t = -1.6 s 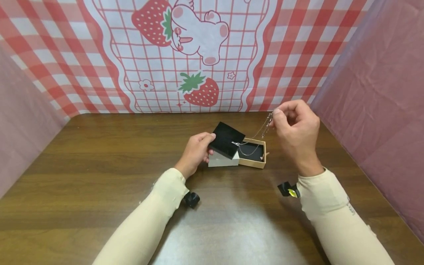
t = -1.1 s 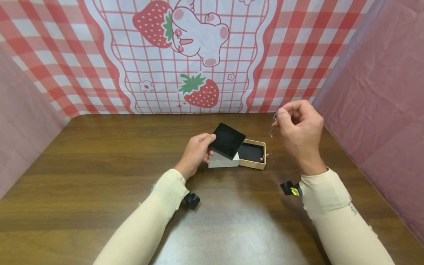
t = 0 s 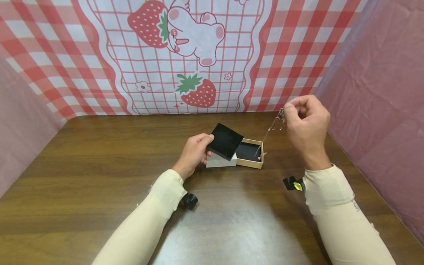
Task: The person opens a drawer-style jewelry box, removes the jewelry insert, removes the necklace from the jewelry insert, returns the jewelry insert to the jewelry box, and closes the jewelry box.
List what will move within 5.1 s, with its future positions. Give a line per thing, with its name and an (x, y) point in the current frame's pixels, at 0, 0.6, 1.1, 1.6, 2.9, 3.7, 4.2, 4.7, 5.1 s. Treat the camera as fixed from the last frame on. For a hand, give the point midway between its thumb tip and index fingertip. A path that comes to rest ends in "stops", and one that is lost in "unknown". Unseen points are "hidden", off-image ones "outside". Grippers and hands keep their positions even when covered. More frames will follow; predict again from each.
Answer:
silver chain necklace: (275, 124) (279, 125) (285, 128) (284, 130) (278, 138) (277, 141) (276, 141) stops
right hand: (293, 106) (298, 106) (304, 109) (303, 111) (293, 118) (291, 120) (289, 121) (287, 124) (286, 124)

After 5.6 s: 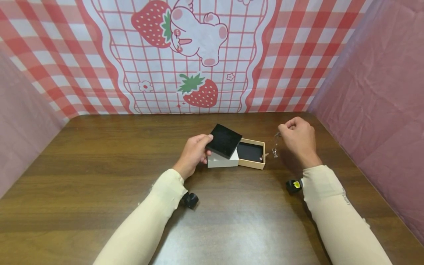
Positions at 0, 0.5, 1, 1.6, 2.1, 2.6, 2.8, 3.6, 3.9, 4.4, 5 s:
right hand: (287, 127) (286, 130) (285, 132) (281, 141) (281, 143) (281, 142) (281, 142) (276, 141) (274, 141) (270, 140) (264, 136)

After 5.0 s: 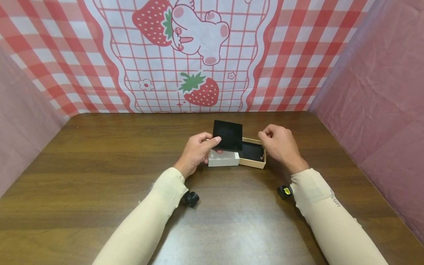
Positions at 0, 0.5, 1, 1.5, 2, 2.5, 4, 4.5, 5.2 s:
black square jewelry insert: (227, 135) (228, 136) (229, 136) (229, 137) (231, 137) (231, 137) (241, 132) (244, 134) (248, 134)
left hand: (223, 141) (223, 142) (224, 142) (224, 142) (226, 143) (225, 142) (217, 139) (215, 141) (213, 141)
right hand: (265, 135) (254, 137) (251, 139) (248, 141) (248, 143) (247, 143) (258, 136) (260, 134) (263, 134)

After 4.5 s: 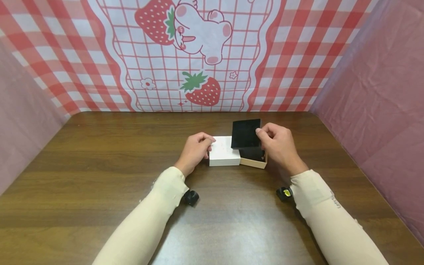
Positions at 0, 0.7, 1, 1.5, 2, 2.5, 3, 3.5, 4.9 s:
black square jewelry insert: (246, 134) (249, 134) (251, 134) (254, 136) (256, 138) (255, 140) (254, 142) (252, 144) (250, 147)
right hand: (262, 134) (265, 134) (267, 133) (271, 133) (274, 133) (273, 135) (271, 137) (268, 139) (264, 148)

